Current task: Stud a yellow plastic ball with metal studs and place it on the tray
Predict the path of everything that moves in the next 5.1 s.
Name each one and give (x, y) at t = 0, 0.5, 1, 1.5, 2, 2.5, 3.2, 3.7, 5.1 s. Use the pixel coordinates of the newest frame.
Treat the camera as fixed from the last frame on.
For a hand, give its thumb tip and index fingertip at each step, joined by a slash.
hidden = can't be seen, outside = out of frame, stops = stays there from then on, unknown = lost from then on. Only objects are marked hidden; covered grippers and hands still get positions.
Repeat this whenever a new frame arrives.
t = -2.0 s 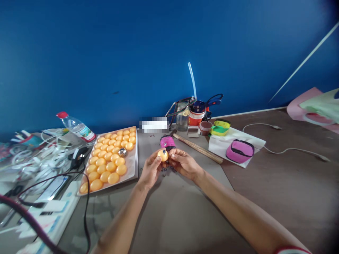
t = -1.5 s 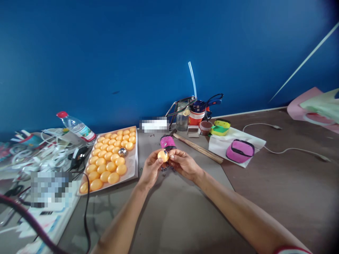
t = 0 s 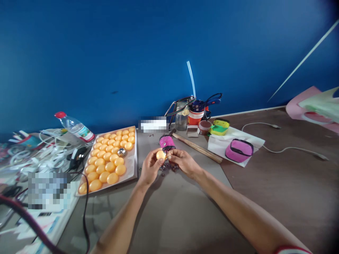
left hand: (163, 159)/(161, 151) (163, 159)/(162, 151) (163, 159)/(162, 151) (164, 159)/(161, 151) (165, 160)/(162, 151) (161, 157)/(161, 149) (160, 157)/(158, 148) (161, 158)/(159, 149) (155, 154)/(156, 148)

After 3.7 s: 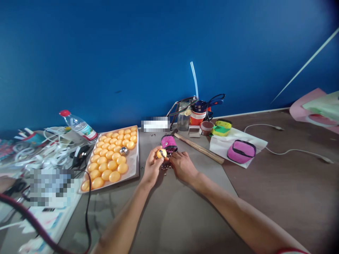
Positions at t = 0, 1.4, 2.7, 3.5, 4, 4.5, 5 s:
left hand: (163, 157)/(161, 148) (157, 153)/(158, 148) (159, 153)/(160, 147) (168, 158)/(163, 149) stops
right hand: (172, 163)/(170, 164) (172, 161)/(168, 161) (168, 156)/(169, 156) (170, 154)/(171, 155) (171, 155)/(172, 155) (173, 154)/(173, 155) (174, 153)/(174, 152)

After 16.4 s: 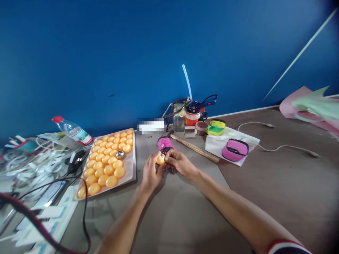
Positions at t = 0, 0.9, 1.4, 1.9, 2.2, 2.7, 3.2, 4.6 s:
right hand: (164, 158)/(168, 160) (167, 165)/(167, 167) (166, 167)/(165, 168) (170, 159)/(166, 159) (166, 155)/(167, 156) (166, 157)/(167, 157) (165, 158)/(166, 158) (167, 161)/(167, 160)

